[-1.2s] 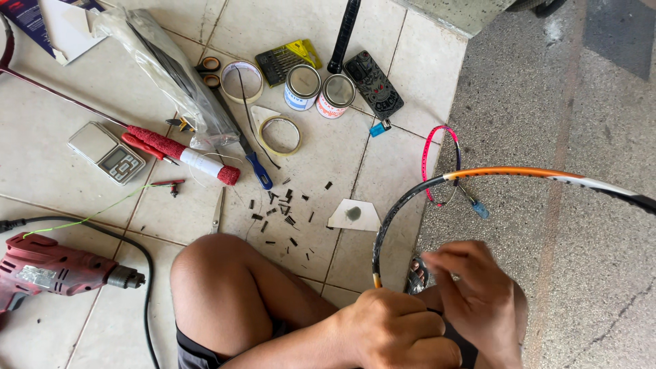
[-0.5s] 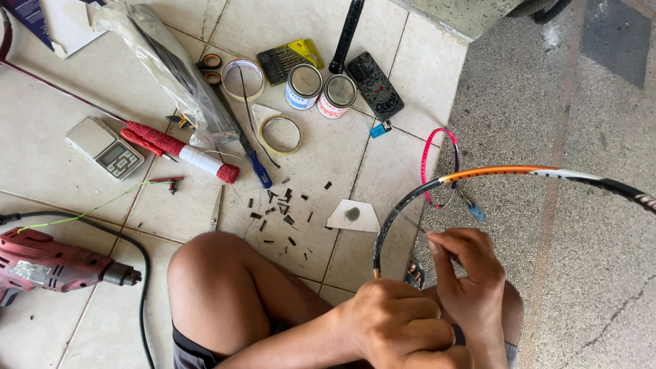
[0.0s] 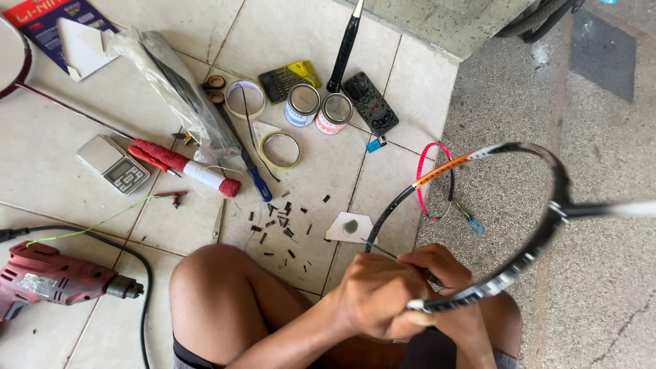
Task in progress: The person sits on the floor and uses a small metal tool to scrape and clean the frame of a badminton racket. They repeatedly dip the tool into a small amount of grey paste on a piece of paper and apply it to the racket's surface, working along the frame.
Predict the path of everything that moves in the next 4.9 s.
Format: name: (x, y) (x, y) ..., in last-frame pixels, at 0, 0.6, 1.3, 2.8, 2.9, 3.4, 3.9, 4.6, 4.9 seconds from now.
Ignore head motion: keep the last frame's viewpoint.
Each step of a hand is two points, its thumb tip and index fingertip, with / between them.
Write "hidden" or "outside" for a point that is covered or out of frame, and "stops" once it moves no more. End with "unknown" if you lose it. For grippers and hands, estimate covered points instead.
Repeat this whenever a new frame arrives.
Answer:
black, orange and white badminton racket: (443, 169) (433, 157) (410, 137) (381, 129) (383, 128) (385, 130) (397, 125) (389, 134) (387, 139)
small thin metal tool: (383, 251) (397, 245) (378, 257) (380, 256) (386, 243) (370, 270) (395, 237) (387, 256) (365, 264)
left hand: (429, 317)/(418, 301) (359, 258)/(364, 266) (280, 227)/(302, 239) (211, 201)/(247, 225) (208, 207)/(246, 229) (206, 216)/(246, 234) (220, 241)/(265, 252) (216, 190)/(246, 215) (230, 185)/(249, 207)
right hand: (409, 267)/(403, 259) (415, 260)/(407, 254) (406, 275)/(397, 267) (399, 274)/(397, 269) (405, 269)/(402, 265) (404, 285)/(394, 279) (420, 260)/(412, 254) (397, 276)/(398, 274) (381, 281)/(382, 278)

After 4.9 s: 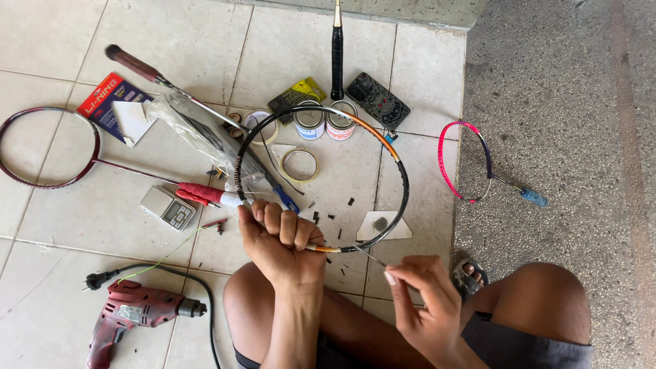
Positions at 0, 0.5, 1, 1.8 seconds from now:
small thin metal tool: (374, 259) (388, 249) (385, 257) (373, 257)

